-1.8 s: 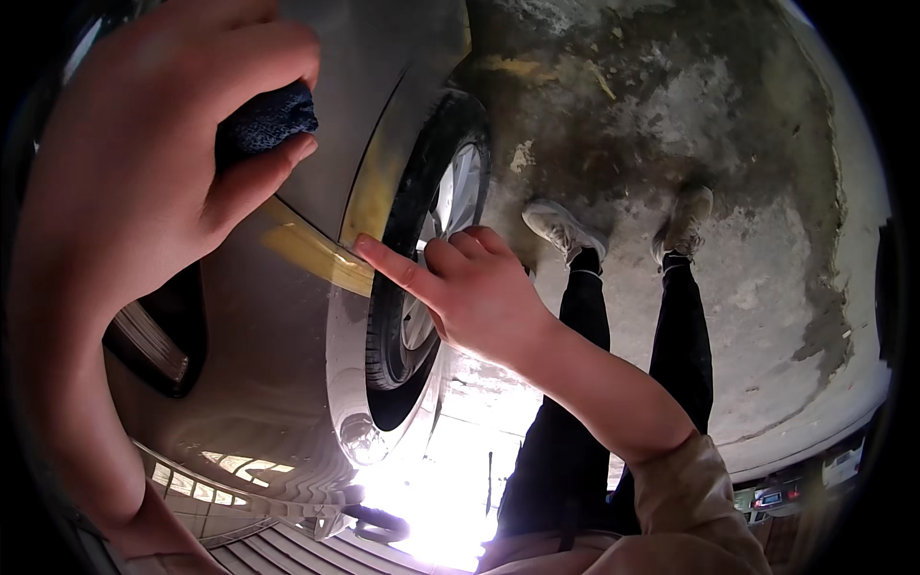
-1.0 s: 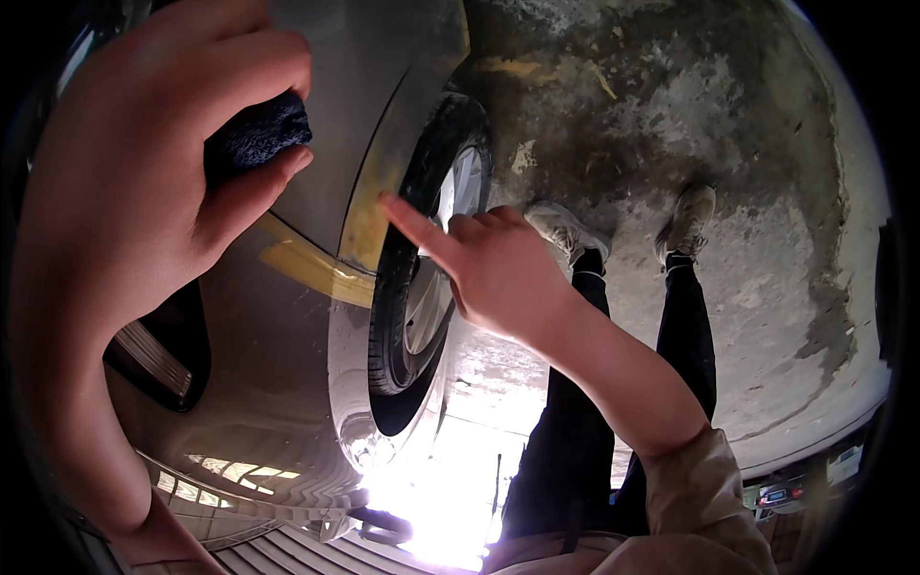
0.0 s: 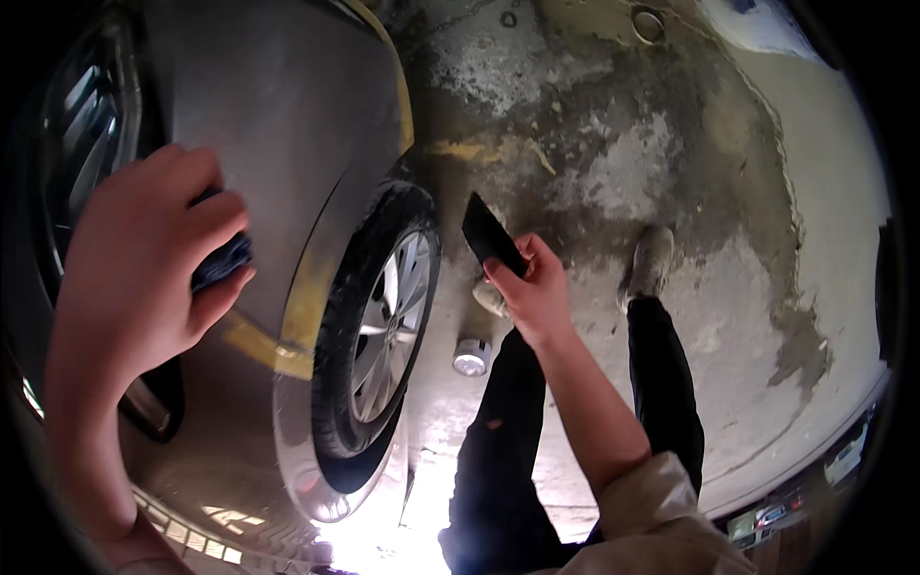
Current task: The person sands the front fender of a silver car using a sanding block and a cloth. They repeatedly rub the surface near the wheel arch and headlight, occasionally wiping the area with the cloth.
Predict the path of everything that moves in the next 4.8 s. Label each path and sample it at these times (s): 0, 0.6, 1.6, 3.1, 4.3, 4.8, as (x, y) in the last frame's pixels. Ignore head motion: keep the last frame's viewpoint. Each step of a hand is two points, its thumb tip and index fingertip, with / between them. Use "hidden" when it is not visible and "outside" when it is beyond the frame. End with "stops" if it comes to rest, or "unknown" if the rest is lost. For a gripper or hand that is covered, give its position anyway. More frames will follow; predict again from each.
dark blue cloth: (221, 259) (210, 205) (275, 167) (242, 173) (245, 174) (253, 166)
black sanding block: (492, 239) (485, 177) (427, 152) (391, 123) (429, 90) (379, 149)
left hand: (211, 266)/(211, 229) (235, 244)/(199, 203) (312, 178)/(305, 161) (244, 154)/(228, 143) (257, 158)/(238, 149) (261, 153)/(246, 145)
right hand: (487, 262)/(498, 255) (482, 199)/(493, 151) (423, 155)/(433, 114) (387, 133)/(390, 101) (417, 89)/(418, 71) (366, 165)/(382, 110)

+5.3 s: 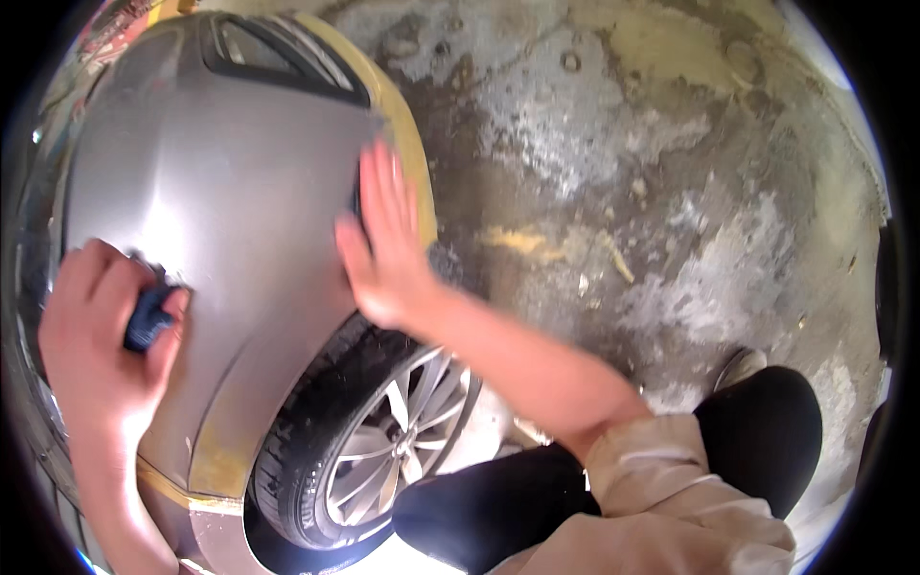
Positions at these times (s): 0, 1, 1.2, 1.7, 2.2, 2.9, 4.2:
black sanding block: (359, 198) (379, 188) (375, 180) (364, 160) (365, 155) hidden (372, 249)
right hand: (340, 216)/(374, 148) (367, 196)/(383, 154) (387, 140)/(399, 114) (360, 170)/(378, 134) (371, 166)/(387, 133) (400, 161)/(417, 147) (365, 248)/(398, 206)

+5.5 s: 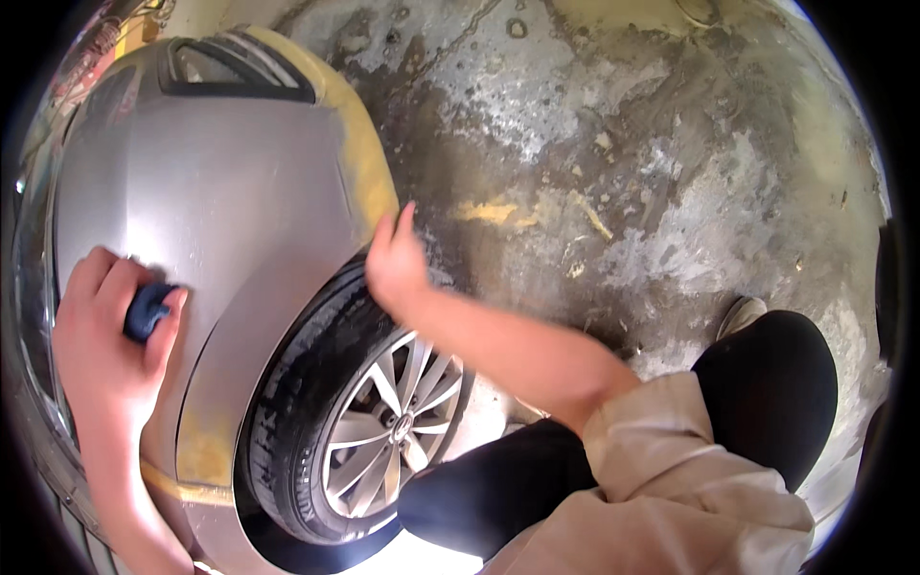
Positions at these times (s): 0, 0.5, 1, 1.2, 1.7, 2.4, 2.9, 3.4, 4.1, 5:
black sanding block: (397, 226) (337, 261) (382, 236) (335, 291) (375, 237) (379, 198) (354, 184) (363, 200) (340, 157) (340, 208)
left hand: (161, 285)/(134, 280) (167, 296)/(136, 290) (167, 295)/(136, 289) (170, 294)/(138, 288) (171, 295)/(138, 287) (170, 301)/(139, 296) (174, 303)/(140, 298) (180, 306)/(141, 306) (178, 306)/(144, 302) (185, 303)/(154, 298)
right hand: (380, 221)/(404, 211) (330, 292)/(357, 231) (364, 288)/(390, 224) (343, 325)/(358, 251) (350, 286)/(379, 227) (345, 218)/(381, 188) (354, 200)/(371, 171) (369, 227)/(362, 179) (330, 203)/(348, 141) (339, 227)/(345, 167)

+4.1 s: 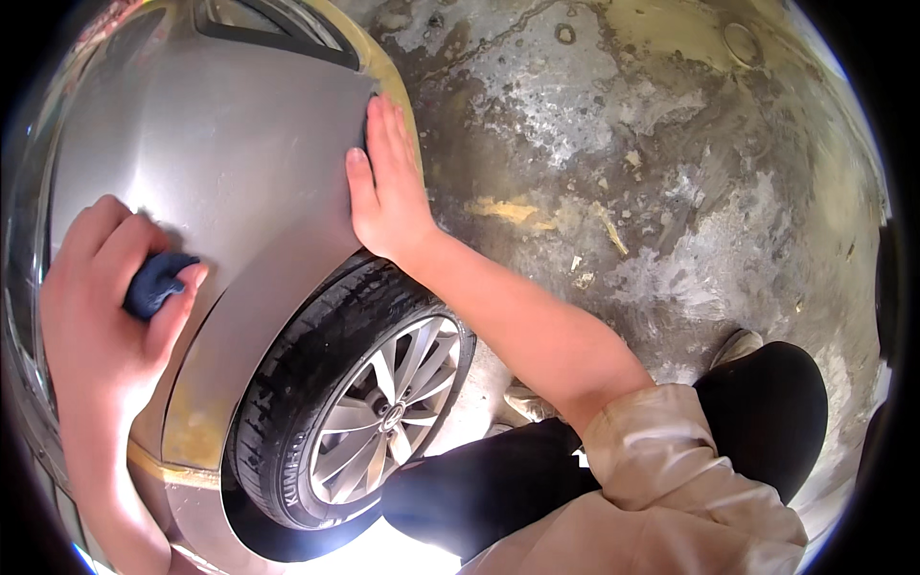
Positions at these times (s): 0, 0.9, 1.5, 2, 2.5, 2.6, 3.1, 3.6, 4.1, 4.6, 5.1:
dark blue cloth: (157, 283) (163, 275) (176, 284) (181, 288) (173, 280) (180, 279) (179, 289) (189, 285) (198, 290) (182, 289) (192, 285)
black sanding block: (367, 135) (361, 189) hidden hidden hidden (373, 182) hidden hidden hidden hidden (373, 207)
left hand: (179, 271)/(142, 262) (187, 269)/(153, 259) (194, 286)/(161, 274) (199, 277)/(166, 271) (195, 275)/(159, 263) (194, 277)/(157, 266) (197, 286)/(166, 274) (204, 281)/(166, 276) stops
right hand: (350, 182)/(376, 121) (356, 208)/(371, 147) (358, 211)/(372, 156) (357, 176)/(382, 123) (369, 154)/(392, 114) (360, 171)/(384, 127) (373, 123)/(392, 97) (357, 173)/(381, 130) (350, 186)/(382, 135) (382, 149)/(401, 121) (364, 211)/(394, 169)

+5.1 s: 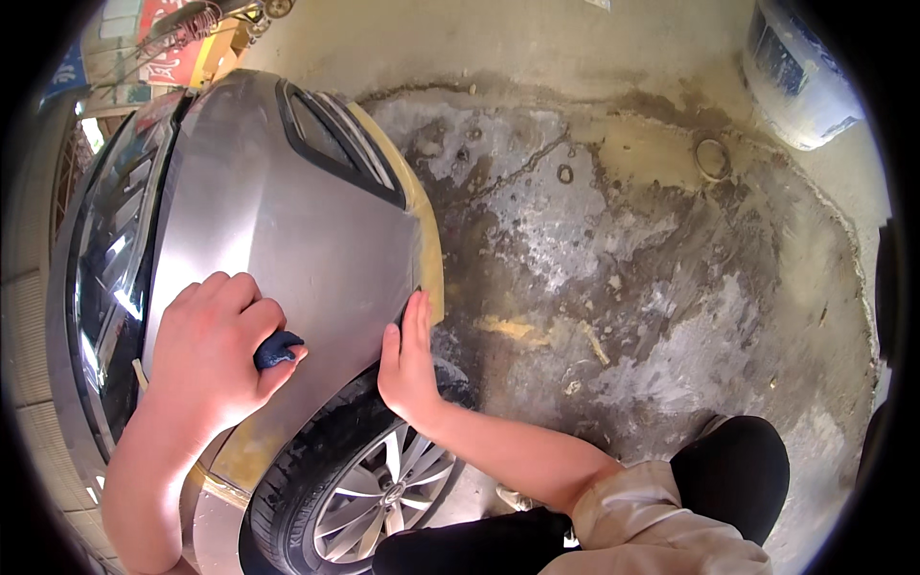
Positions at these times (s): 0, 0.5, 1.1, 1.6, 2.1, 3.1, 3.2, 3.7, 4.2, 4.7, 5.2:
dark blue cloth: (277, 349) (275, 365) (285, 361) (282, 357) (261, 352) (264, 347) (263, 356) (263, 358) (267, 358) (259, 351) (257, 344)
left hand: (288, 353)/(265, 339) (289, 364)/(266, 347) (292, 362)/(270, 346) (290, 362)/(266, 344) (284, 352)/(260, 331) (283, 345)/(255, 326) (282, 355)/(257, 337) (282, 361)/(258, 339) (288, 359)/(261, 341) (268, 342)/(252, 328) (271, 337)/(255, 325)
right hand: (397, 319)/(422, 288) (413, 293)/(439, 281) (385, 312)/(419, 301) (412, 300)/(431, 291) (396, 322)/(423, 310) (400, 277)/(427, 250) (382, 296)/(409, 263) (421, 215)/(430, 202) (404, 254)/(426, 223) (377, 287)/(405, 245) (412, 224)/(426, 203)

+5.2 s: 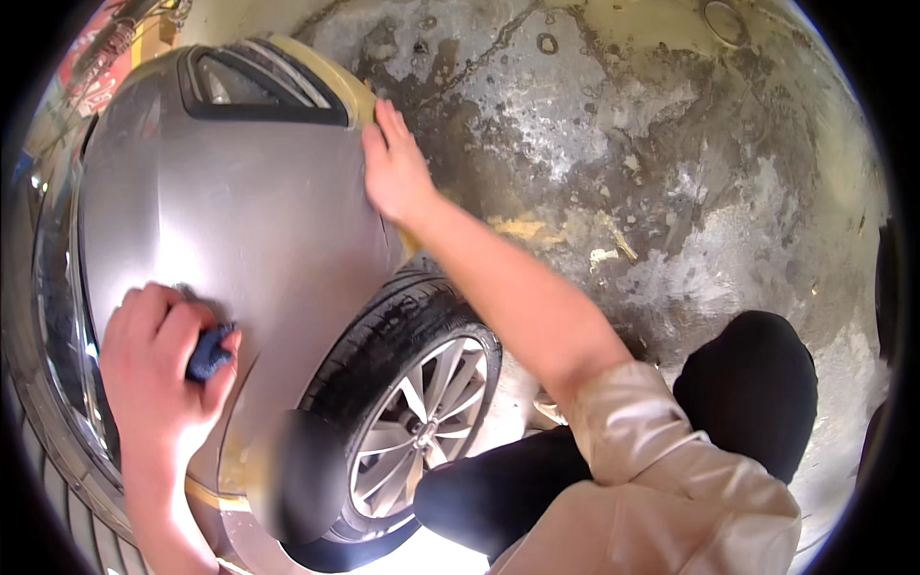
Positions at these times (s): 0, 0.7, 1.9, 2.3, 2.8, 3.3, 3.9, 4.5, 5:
dark blue cloth: (208, 352) (209, 351) (202, 337) (245, 363) (222, 321) (185, 311) (182, 306) (189, 318) (193, 311)
black sanding block: hidden hidden (426, 176) (473, 172) (400, 213) (375, 209) (382, 218) (389, 226) hidden
left hand: (223, 336)/(197, 334) (226, 334)/(198, 328) (208, 321)/(191, 319) (256, 355)/(233, 352) (220, 290)/(205, 308) (187, 283)/(164, 306) (200, 298)/(182, 278) (204, 303)/(188, 298) (206, 278)/(178, 295)
right hand: (369, 139)/(383, 110) (361, 162)/(378, 125) (414, 171)/(419, 155) (462, 167)/(459, 152) (386, 236)/(405, 188) (358, 239)/(381, 193) (400, 157)/(415, 139) (366, 243)/(403, 212) (404, 204)/(429, 195)

